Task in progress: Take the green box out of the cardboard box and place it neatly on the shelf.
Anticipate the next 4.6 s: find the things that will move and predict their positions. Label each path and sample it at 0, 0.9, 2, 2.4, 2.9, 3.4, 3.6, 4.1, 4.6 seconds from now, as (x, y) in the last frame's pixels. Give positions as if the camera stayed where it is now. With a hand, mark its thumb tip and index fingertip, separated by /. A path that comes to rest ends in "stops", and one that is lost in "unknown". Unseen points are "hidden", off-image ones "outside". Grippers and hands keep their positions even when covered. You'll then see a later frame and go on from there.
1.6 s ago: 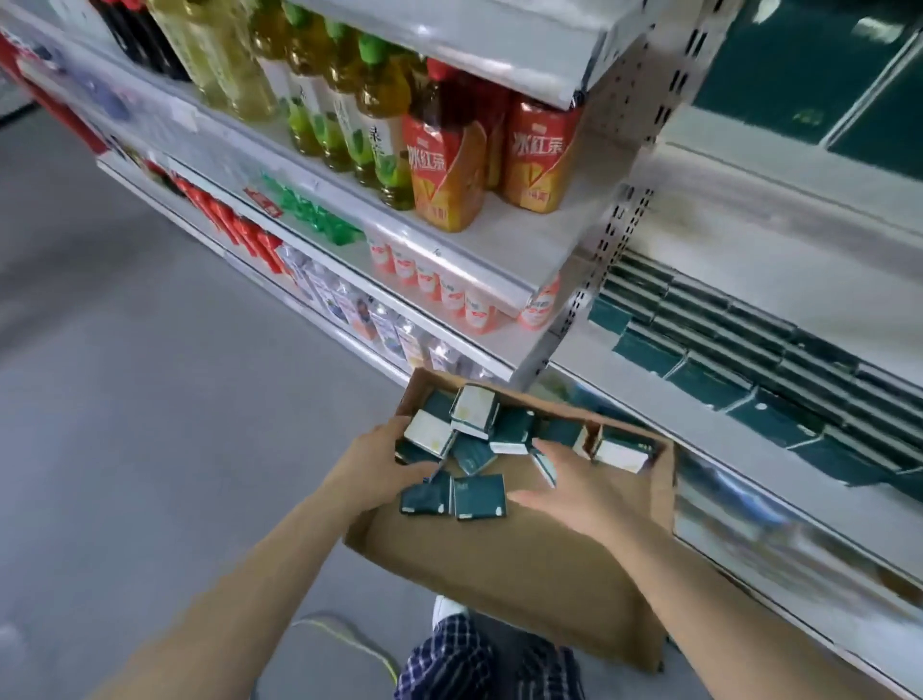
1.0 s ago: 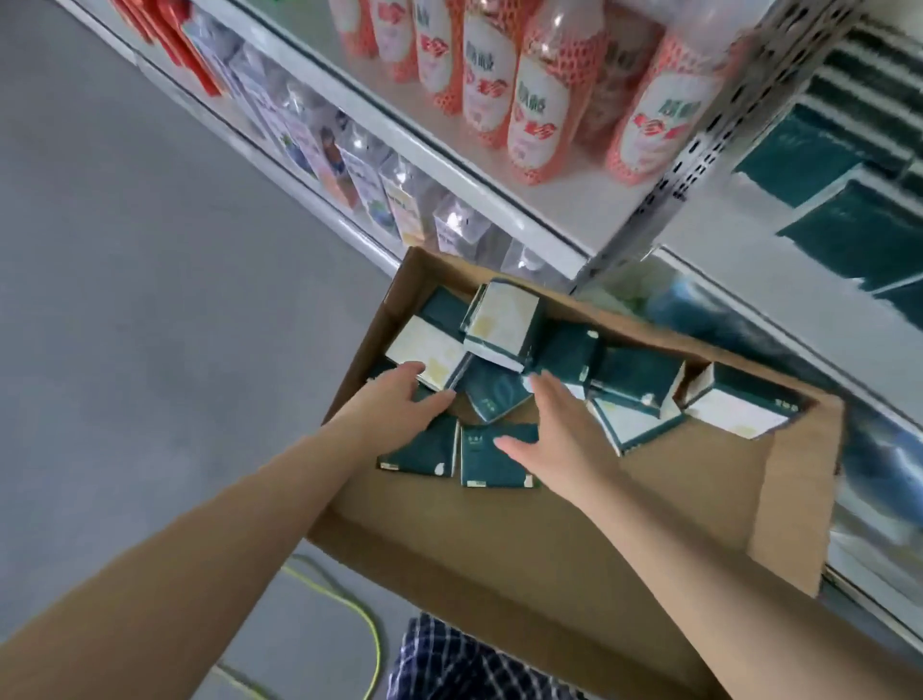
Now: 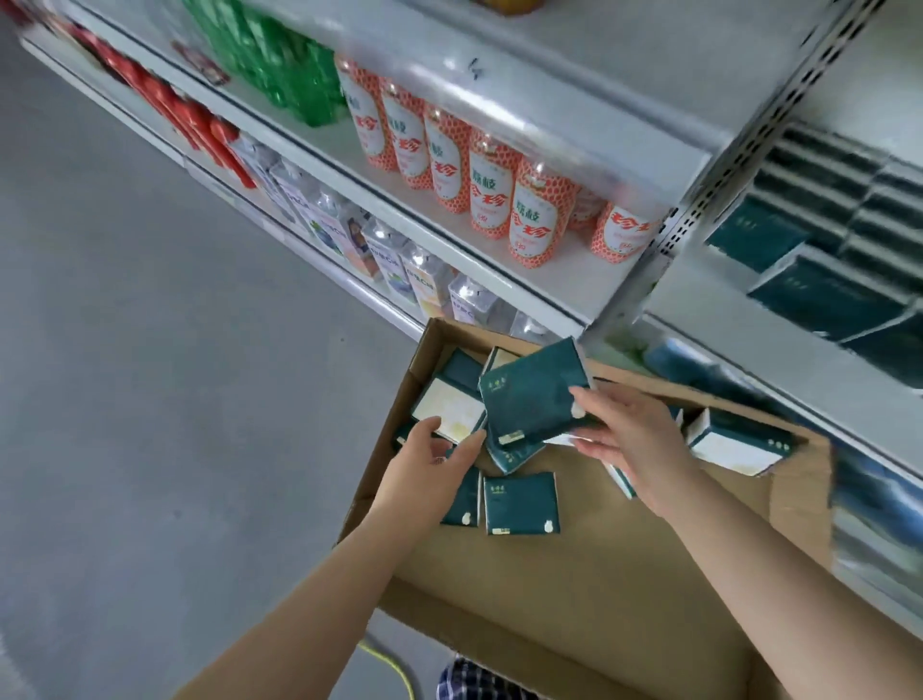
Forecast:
dark green tissue box: (535, 393) outside hidden hidden hidden hidden hidden hidden hidden

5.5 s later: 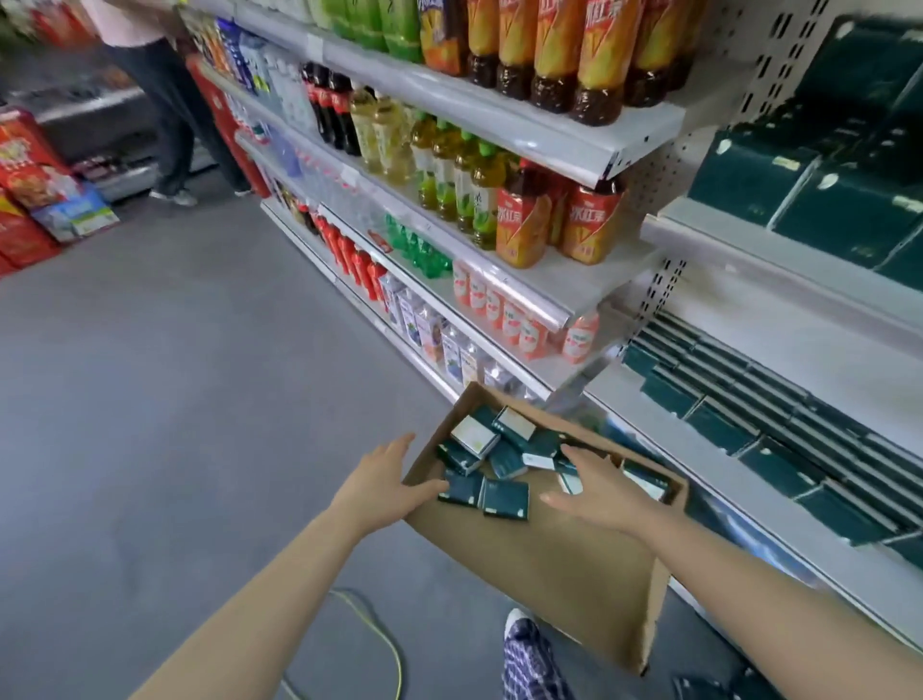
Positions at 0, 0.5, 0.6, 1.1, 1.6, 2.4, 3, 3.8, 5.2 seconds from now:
dark green tissue box: (505, 499) (505, 499) (505, 499) (505, 500) (518, 490) (551, 433) (754, 498) outside outside
left hand: (446, 479)/(411, 430) (476, 502)/(449, 491) (482, 496)/(457, 487) (495, 515)/(488, 507) (504, 501)/(500, 506) (542, 424)/(538, 424) (719, 485)/(709, 484) outside outside
right hand: (540, 491)/(554, 444) (540, 531)/(566, 525) (534, 523)/(559, 519) (514, 504)/(531, 509) (524, 491)/(530, 481) (554, 442)/(562, 442) (770, 524)/(765, 514) outside outside

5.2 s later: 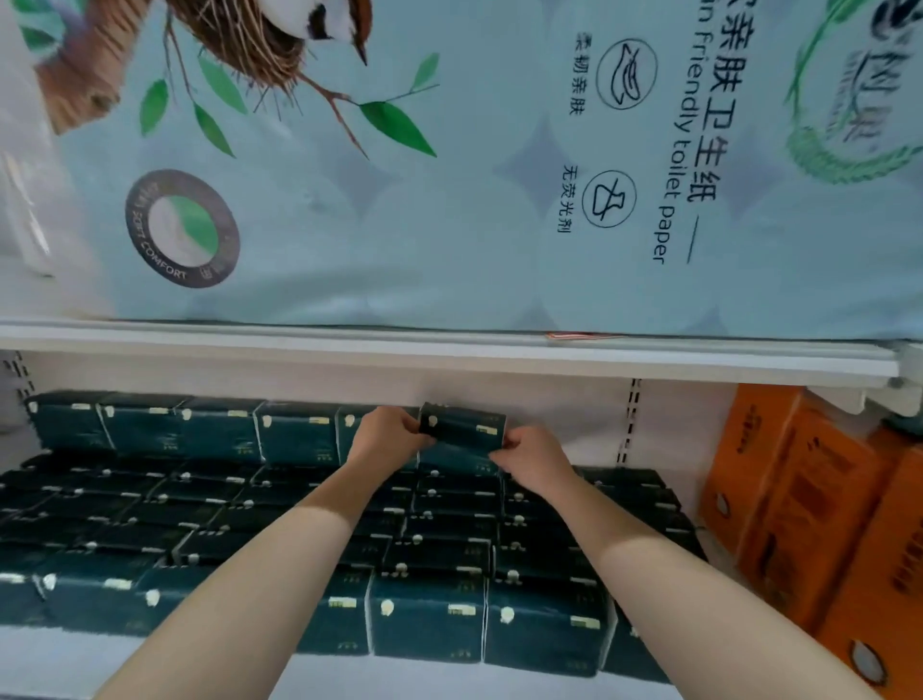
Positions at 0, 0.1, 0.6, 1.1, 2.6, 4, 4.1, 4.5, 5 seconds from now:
left hand: (433, 438)/(422, 447) (434, 440)/(418, 452) (426, 447)/(408, 454) (426, 458)/(402, 464) outside outside outside outside outside
right hand: (491, 452)/(496, 457) (491, 450)/(495, 456) (488, 443)/(491, 459) (474, 442)/(486, 436) outside outside outside outside outside

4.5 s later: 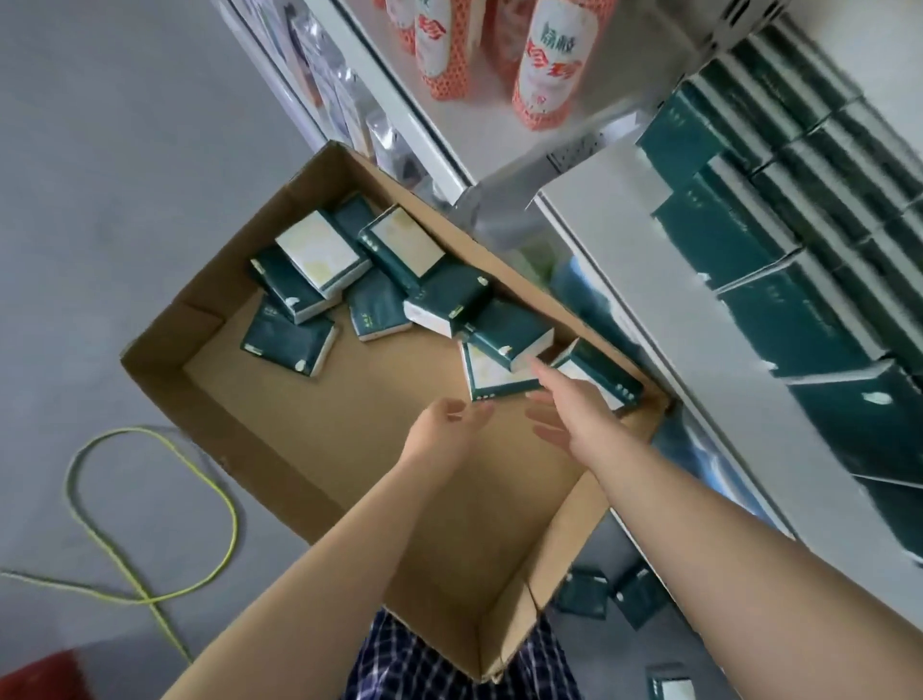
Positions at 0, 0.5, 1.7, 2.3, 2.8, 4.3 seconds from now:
dark green tissue box: (508, 332) (507, 332) (530, 270) hidden hidden hidden
left hand: (488, 398)/(461, 403) (493, 372)/(483, 385) (506, 241)/(497, 275) unknown
right hand: (525, 360)/(528, 385) (505, 347)/(517, 370) (672, 293)/(613, 303) unknown

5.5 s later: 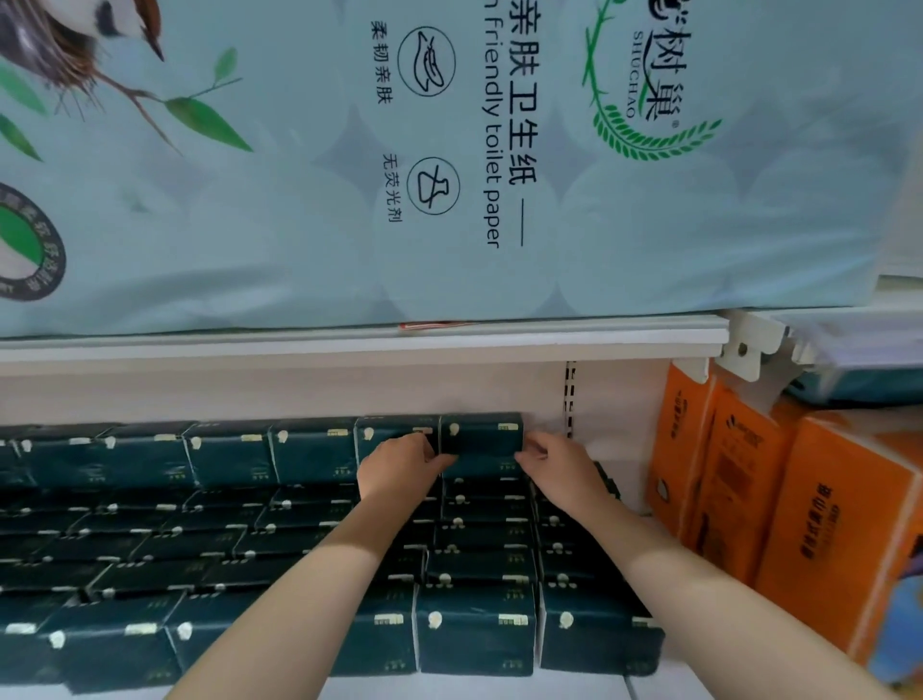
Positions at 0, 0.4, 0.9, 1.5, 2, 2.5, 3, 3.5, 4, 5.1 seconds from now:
left hand: (453, 449)/(429, 458) (439, 456)/(420, 446) (409, 530)/(398, 490) outside/(292, 699) outside unknown
right hand: (517, 452)/(518, 449) (493, 458)/(517, 418) (461, 553)/(507, 501) outside outside outside outside outside outside outside

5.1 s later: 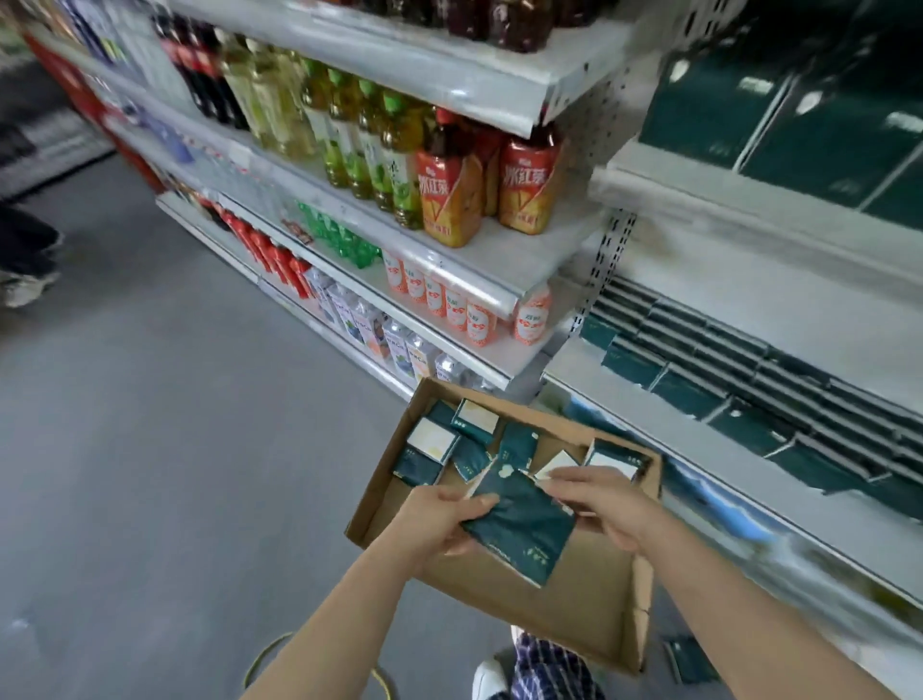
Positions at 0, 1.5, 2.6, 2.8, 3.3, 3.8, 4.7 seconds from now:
dark green tissue box: (521, 520) outside hidden hidden outside outside hidden
left hand: (500, 499)/(487, 510) outside unknown

